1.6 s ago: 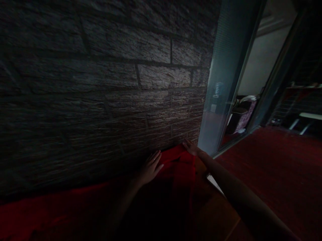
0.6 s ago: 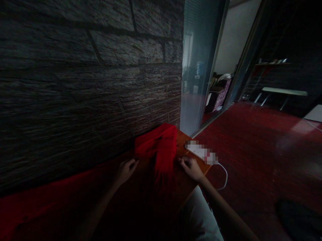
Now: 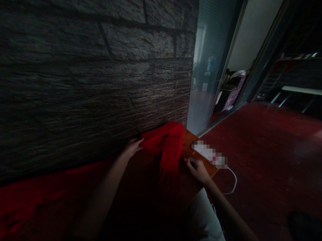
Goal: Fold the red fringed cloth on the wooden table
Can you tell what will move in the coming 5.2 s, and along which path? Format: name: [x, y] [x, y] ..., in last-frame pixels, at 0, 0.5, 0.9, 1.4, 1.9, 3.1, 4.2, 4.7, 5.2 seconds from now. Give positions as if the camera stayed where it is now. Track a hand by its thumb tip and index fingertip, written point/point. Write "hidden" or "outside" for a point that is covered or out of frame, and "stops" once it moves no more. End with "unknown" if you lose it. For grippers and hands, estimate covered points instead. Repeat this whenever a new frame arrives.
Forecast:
red fringed scarf: [169, 143] [169, 142] [168, 143] [168, 143] [168, 143] [169, 143] [168, 141] [167, 141] [173, 136]
left hand: [146, 138]/[143, 139] [145, 139]/[142, 139] [144, 141]/[140, 139] [143, 140]/[140, 139] [143, 141]/[140, 140] [148, 148]/[148, 138] [144, 141]/[145, 136] [145, 139]/[145, 138] [153, 134]/[151, 133]
right hand: [185, 160]/[189, 168] [185, 160]/[189, 168] [185, 160]/[189, 168] [184, 160]/[188, 168] [177, 143]/[180, 143] [179, 149]/[181, 150] unknown

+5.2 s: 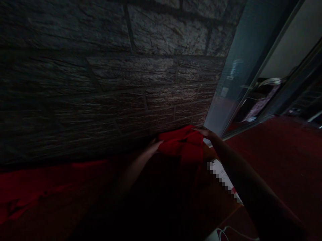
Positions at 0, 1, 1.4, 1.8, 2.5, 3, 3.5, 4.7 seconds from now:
red fringed scarf: [186, 146] [186, 154] stops
large red fringed cloth: [33, 186] [33, 186] [45, 188] [41, 189] [24, 198] [59, 219] [88, 192] [91, 200]
left hand: [165, 139]/[162, 137] [64, 190]/[65, 173] [50, 195]/[21, 181] [7, 207]/outside outside outside [84, 201]/[93, 192] [98, 204]/[99, 199]
right hand: [191, 129]/[190, 129] [113, 203]/[116, 200] [117, 201]/[117, 198] [117, 201]/[119, 193] [114, 203]/[113, 195] [106, 222]/[95, 214] [127, 185]/[122, 171] [115, 191]/[118, 184]

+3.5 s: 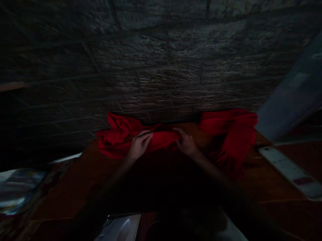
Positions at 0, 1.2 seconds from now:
left hand: [152, 137]/[156, 135] [158, 144]/[158, 142]

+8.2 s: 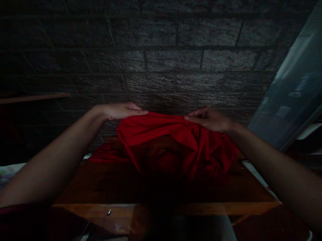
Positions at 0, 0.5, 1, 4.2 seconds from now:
large red fringed cloth: [174, 134] [174, 156] [180, 156] [172, 144]
right hand: [185, 119]/[183, 125] [254, 122]/[258, 122] [245, 143]/[245, 142] [210, 136]/[211, 133]

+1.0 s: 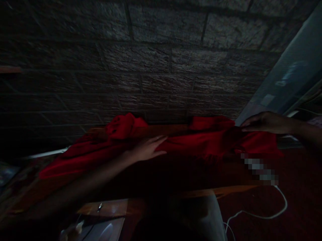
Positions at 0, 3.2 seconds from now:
large red fringed cloth: [174, 145] [166, 134]
left hand: [163, 149]/[164, 136] [121, 113]/[113, 107]
right hand: [243, 132]/[241, 130] [206, 125]/[206, 121]

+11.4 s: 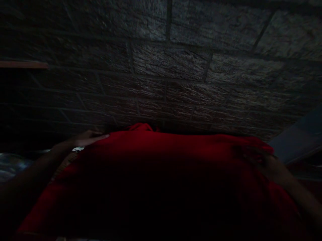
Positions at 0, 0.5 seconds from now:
left hand: [107, 133]/[104, 139] [131, 136]/[124, 131]
right hand: [246, 155]/[246, 149] outside/[319, 219]

